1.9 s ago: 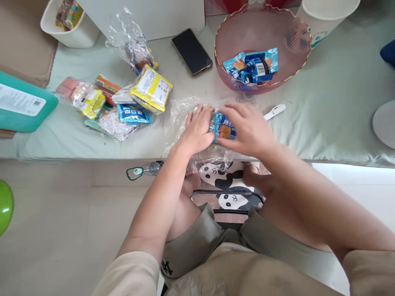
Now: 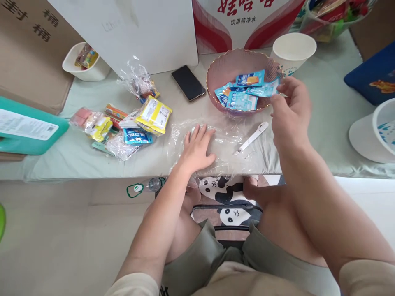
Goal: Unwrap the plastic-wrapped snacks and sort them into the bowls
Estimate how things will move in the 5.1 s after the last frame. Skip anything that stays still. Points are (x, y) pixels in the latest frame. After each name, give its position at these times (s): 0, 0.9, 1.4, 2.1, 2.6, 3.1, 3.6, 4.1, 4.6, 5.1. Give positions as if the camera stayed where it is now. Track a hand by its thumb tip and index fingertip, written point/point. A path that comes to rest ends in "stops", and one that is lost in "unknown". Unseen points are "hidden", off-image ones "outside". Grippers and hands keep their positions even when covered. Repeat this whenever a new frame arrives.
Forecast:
clear plastic wrap: (210, 146) (212, 143) (212, 147) (220, 150) (216, 148) (217, 151) (218, 152) (223, 141) (247, 162) (220, 129)
left hand: (210, 154)/(213, 132) (194, 140)/(189, 128) (186, 146)/(190, 138) (187, 147)/(189, 160) (179, 147)/(174, 147) (184, 155)/(180, 148) (185, 154)/(177, 152) (170, 148)/(161, 144) (230, 169)/(230, 156) (215, 133)/(223, 137)
right hand: (271, 100)/(274, 87) (233, 166)/(234, 169) (235, 169)/(234, 171) (253, 131)/(258, 133) (250, 136)/(252, 140) (245, 129)/(247, 122) (246, 139)/(249, 139) (266, 120)/(265, 126) (248, 147)/(252, 151) (236, 135)/(234, 139)

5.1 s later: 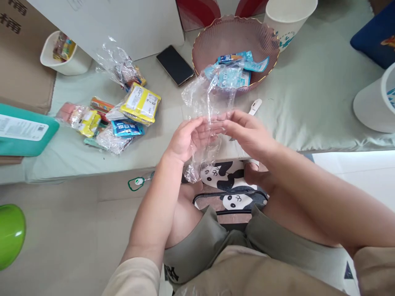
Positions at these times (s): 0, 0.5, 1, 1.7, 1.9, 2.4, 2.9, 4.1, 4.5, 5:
clear plastic wrap: (208, 111) (207, 121) (212, 123) (214, 137) (217, 131) (215, 129) (220, 141) (258, 111) (273, 75) outside
left hand: (204, 116)/(214, 120) (205, 142)/(205, 141) (208, 152)/(208, 144) (201, 123)/(195, 121) (194, 118)/(194, 122) (203, 130)/(203, 126) (209, 144)/(208, 134) (264, 111)/(250, 98) (286, 69)/(267, 58) (282, 7)/outside
right hand: (223, 114)/(225, 120) (226, 114)/(235, 96) (227, 140)/(230, 113) (224, 126)/(230, 110) (229, 119)/(233, 107) (222, 125)/(224, 123) (233, 128)/(231, 123) (272, 94)/(275, 93) (293, 57)/(297, 59) (303, 42)/(303, 44)

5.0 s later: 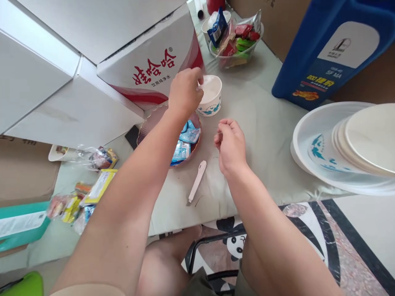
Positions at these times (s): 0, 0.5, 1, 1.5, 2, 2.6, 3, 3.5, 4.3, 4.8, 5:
clear plastic wrap: (207, 85) (209, 92) stops
bunch of yellow wafer packets: (101, 186) (101, 186) (101, 186) (106, 195) (116, 191) (135, 186) (144, 182) (129, 184) (160, 201) (155, 198) (163, 200)
clear plastic wrap: (101, 186) (101, 186) (101, 186) (106, 195) (117, 192) (136, 186) (145, 184) (131, 185) (158, 203) (170, 196) (172, 200)
white utility knife: (197, 182) (197, 182) (197, 182) (197, 182) (197, 182) (197, 182) (171, 200) (140, 211) (160, 222) stops
right hand: (218, 125)/(221, 125) (217, 123)/(220, 124) (163, 159)/(164, 157) (126, 211)/(118, 193) (104, 214)/(113, 197) (197, 193)/(188, 186) (176, 203)/(178, 198) (151, 211)/(160, 216) (166, 207)/(164, 204) (194, 193)/(191, 194) (205, 191)/(202, 193)

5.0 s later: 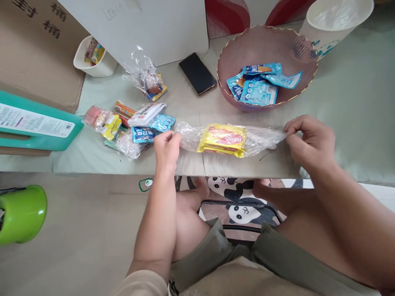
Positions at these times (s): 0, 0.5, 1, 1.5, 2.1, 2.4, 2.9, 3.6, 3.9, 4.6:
bunch of yellow wafer packets: (222, 140) (234, 141) (231, 137) (233, 142) (233, 142) (224, 143) (229, 138) (226, 140) (229, 132) (237, 128)
clear plastic wrap: (241, 140) (240, 139) (245, 139) (237, 164) (233, 167) (229, 165) (225, 166) (227, 167) (232, 162) (229, 159)
left hand: (178, 138)/(179, 144) (206, 141)/(205, 135) (188, 127)/(189, 128) (208, 167)/(210, 172) (213, 150)/(212, 124) (197, 130)/(202, 129) (202, 132)/(204, 135) (200, 141)/(207, 130) (201, 147)/(205, 128) (200, 148)/(203, 128)
right hand: (288, 138)/(288, 139) (264, 140)/(264, 128) (281, 140)/(278, 146) (264, 169)/(263, 173) (259, 140)/(259, 107) (228, 155)/(221, 136) (230, 147)/(223, 133) (231, 153)/(222, 132) (231, 140)/(229, 127) (241, 141)/(237, 123)

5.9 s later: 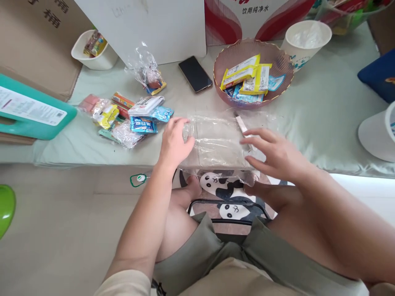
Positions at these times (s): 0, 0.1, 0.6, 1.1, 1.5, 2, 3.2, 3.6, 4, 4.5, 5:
clear plastic wrap: (222, 144) (221, 144) (223, 145) (253, 140) (246, 140) (248, 138) (240, 148) (261, 179) (236, 168) (239, 143) (240, 136)
left hand: (187, 136)/(191, 122) (187, 139)/(194, 130) (189, 152)/(195, 142) (219, 165)/(224, 158) (208, 155)/(212, 156) (216, 135)/(215, 137) (203, 131)/(201, 124) (241, 169)/(243, 136) (236, 151)/(233, 155) (222, 159)/(223, 146) (223, 144)/(213, 160)
right hand: (247, 156)/(239, 146) (246, 178)/(233, 169) (254, 166)/(248, 169) (284, 121)/(277, 130) (276, 123)/(272, 136) (287, 125)/(282, 133) (253, 155)/(250, 158) (276, 155)/(280, 156) (253, 173)/(256, 165) (251, 152)/(249, 158) (255, 134)/(265, 152)

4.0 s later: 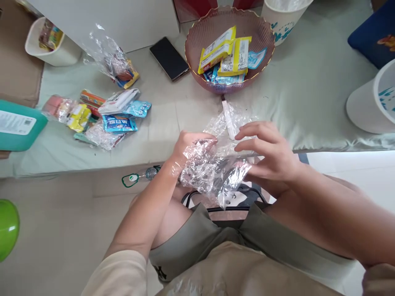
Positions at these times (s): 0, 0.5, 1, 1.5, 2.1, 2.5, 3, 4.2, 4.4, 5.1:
clear plastic wrap: (217, 160) (220, 133) (221, 125) (220, 126) (218, 124) (219, 128) (218, 133) (219, 131) (213, 129) (229, 122)
left hand: (217, 142)/(215, 146) (206, 151)/(206, 138) (205, 135)/(195, 154) (203, 138)/(191, 148) (211, 151)/(209, 149) (210, 152)/(204, 150) (216, 158)/(219, 137) (201, 135)/(201, 132) (203, 131)/(203, 124) (195, 120)/(202, 114)
right hand: (233, 164)/(235, 155) (233, 141)/(232, 148) (235, 121)/(248, 139) (248, 123)/(249, 116) (237, 133)/(235, 125) (243, 129)/(243, 117) (225, 154)/(214, 135) (238, 125)/(232, 112) (223, 142)/(211, 136) (227, 128)/(226, 129)

